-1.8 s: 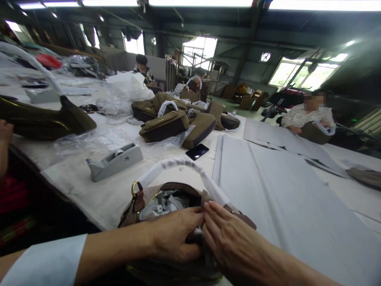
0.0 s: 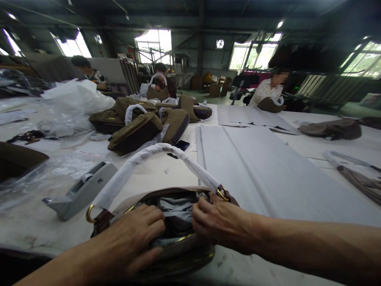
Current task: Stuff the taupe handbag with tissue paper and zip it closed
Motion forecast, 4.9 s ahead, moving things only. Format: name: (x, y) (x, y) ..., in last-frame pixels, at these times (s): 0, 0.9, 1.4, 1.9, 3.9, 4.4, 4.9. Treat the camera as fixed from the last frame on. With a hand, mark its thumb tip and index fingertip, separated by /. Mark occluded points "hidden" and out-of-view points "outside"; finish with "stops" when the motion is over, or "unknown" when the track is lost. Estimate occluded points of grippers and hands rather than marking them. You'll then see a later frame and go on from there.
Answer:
taupe handbag: (170, 238) (176, 234) (180, 223) (178, 222) (161, 241) (167, 246) (164, 243)
crumpled tissue paper: (176, 216) (176, 212) (186, 200) (185, 203) (164, 218) (170, 227) (167, 223)
left hand: (155, 247)/(162, 239) (137, 244)/(150, 230) (119, 217)/(132, 187) (118, 210)/(128, 190) (136, 244)/(134, 236) (131, 258)/(137, 250) (126, 241)/(113, 247)

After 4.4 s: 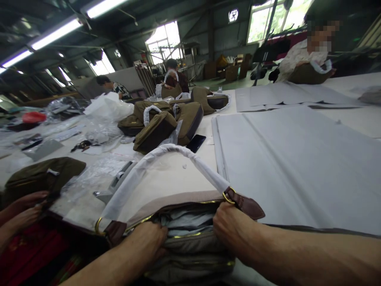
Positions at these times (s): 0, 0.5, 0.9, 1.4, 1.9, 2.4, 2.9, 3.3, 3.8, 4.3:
taupe handbag: (188, 240) (185, 237) (179, 227) (176, 228) (176, 234) (175, 235) (176, 236) (171, 233) (190, 230) (195, 226)
crumpled tissue paper: (189, 221) (186, 218) (193, 208) (160, 219) (160, 219) (160, 219) (160, 219) (160, 219) (160, 219) hidden
left hand: (156, 247)/(161, 240) (151, 231)/(141, 236) (171, 228)/(182, 216) (223, 199)/(226, 195) (233, 202)/(234, 202) (222, 188)/(224, 201) (233, 200)/(229, 207) (207, 205)/(204, 218) (170, 217)/(174, 224) (144, 208)/(145, 214)

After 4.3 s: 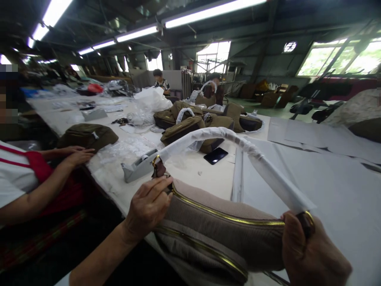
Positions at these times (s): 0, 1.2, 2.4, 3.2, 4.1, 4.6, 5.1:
taupe handbag: (214, 234) (220, 237) (207, 187) (201, 179) (197, 182) (212, 156) (222, 207)
left hand: (170, 196)/(169, 201) (169, 200)/(165, 203) (145, 198)/(149, 197) (191, 177)/(188, 162) (177, 168)/(169, 162) (151, 139)/(163, 142) (188, 183)/(190, 177)
right hand: (285, 219)/(287, 220) (285, 224)/(282, 223) (255, 245)/(239, 236) (206, 175)/(207, 165) (203, 175)/(202, 167) (294, 169)/(266, 161) (270, 203)/(262, 204)

